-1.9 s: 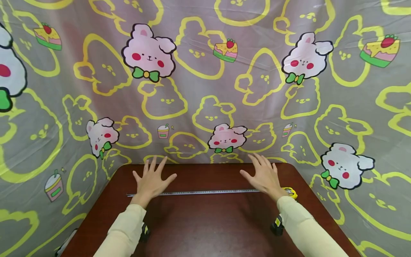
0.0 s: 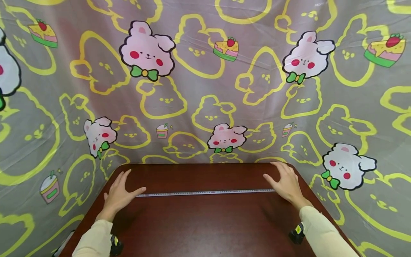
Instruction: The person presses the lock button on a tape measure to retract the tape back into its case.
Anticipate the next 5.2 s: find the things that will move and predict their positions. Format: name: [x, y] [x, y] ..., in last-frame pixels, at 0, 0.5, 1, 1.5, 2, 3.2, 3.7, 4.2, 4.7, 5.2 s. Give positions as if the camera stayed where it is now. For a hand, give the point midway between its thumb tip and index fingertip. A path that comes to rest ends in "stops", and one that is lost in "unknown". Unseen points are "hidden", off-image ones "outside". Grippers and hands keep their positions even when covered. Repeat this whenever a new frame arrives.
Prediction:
yellow tape measure: [288, 192] [288, 192] [288, 192] [288, 192] [287, 192] [286, 193] [289, 192] [294, 187] [295, 182] [301, 177]
right hand: [268, 170] [272, 172] [278, 176] [284, 183] [286, 189] [285, 192] [289, 192] [293, 186] [295, 181] [296, 174]

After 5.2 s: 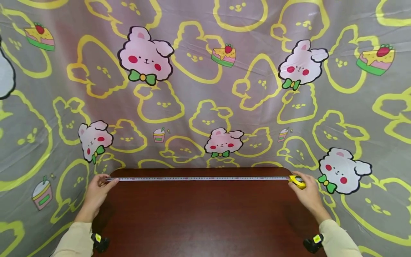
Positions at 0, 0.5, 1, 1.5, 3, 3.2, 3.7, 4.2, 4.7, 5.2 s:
yellow tape measure: [297, 181] [300, 181] [299, 180] [298, 178] [291, 178] [289, 178] [287, 178] [284, 178] [282, 177] [280, 177]
left hand: [113, 179] [113, 175] [113, 173] [110, 174] [120, 175] [120, 175] [121, 175] [122, 175] [124, 175] [127, 175]
right hand: [292, 178] [294, 178] [294, 177] [293, 176] [285, 175] [285, 175] [283, 175] [280, 174] [278, 174] [275, 174]

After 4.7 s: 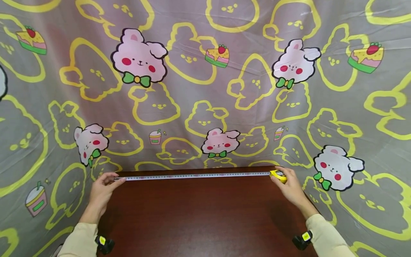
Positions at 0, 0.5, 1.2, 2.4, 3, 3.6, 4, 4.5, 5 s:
yellow tape measure: [278, 176] [276, 176] [273, 176] [269, 178] [267, 179] [264, 180] [263, 180] [261, 181] [259, 182]
left hand: [120, 178] [123, 177] [124, 178] [128, 179] [130, 180] [132, 181] [133, 181] [134, 181] [136, 182]
right hand: [274, 173] [271, 173] [267, 173] [263, 176] [261, 176] [258, 178] [257, 178] [255, 179] [252, 179]

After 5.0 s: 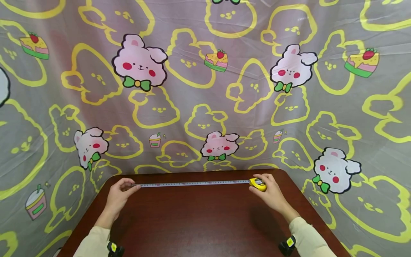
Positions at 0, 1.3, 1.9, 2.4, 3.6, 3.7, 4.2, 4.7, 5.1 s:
yellow tape measure: [258, 184] [256, 185] [252, 185] [250, 184] [244, 186] [245, 186] [243, 187] stops
left hand: [136, 184] [140, 185] [141, 185] [143, 184] [147, 185] [147, 186] [149, 187] [151, 186] [154, 186]
right hand: [251, 182] [249, 184] [245, 184] [243, 184] [237, 186] [237, 186] [236, 186] stops

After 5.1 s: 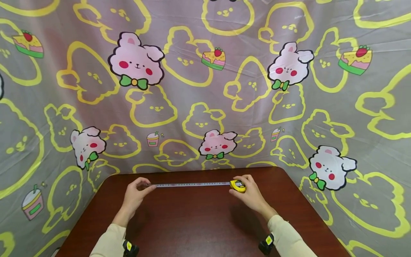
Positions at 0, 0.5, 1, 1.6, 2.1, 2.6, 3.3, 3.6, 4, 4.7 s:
yellow tape measure: [238, 186] [237, 186] [234, 187] [232, 188] [231, 188] [230, 188] [227, 189] [225, 189] [222, 190] [221, 191]
left hand: [152, 185] [154, 185] [157, 186] [159, 186] [159, 187] [160, 187] [163, 187] [165, 188] [167, 190] [170, 190]
right hand: [231, 185] [229, 186] [227, 187] [224, 188] [224, 188] [222, 189] [219, 189] [217, 190] [215, 191] [213, 192]

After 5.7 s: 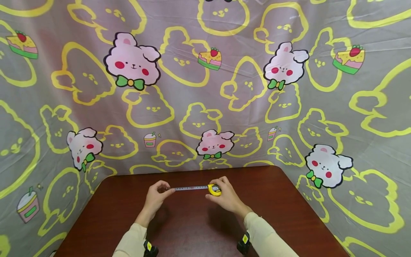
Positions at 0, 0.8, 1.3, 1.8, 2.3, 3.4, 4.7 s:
yellow tape measure: [215, 189] [212, 190] [210, 191] [208, 191] [206, 191] stops
left hand: [172, 189] [175, 190] [178, 191] [182, 190] [186, 190] [195, 189] [194, 189]
right hand: [207, 190] [205, 191] [203, 192] [201, 192] [198, 193] stops

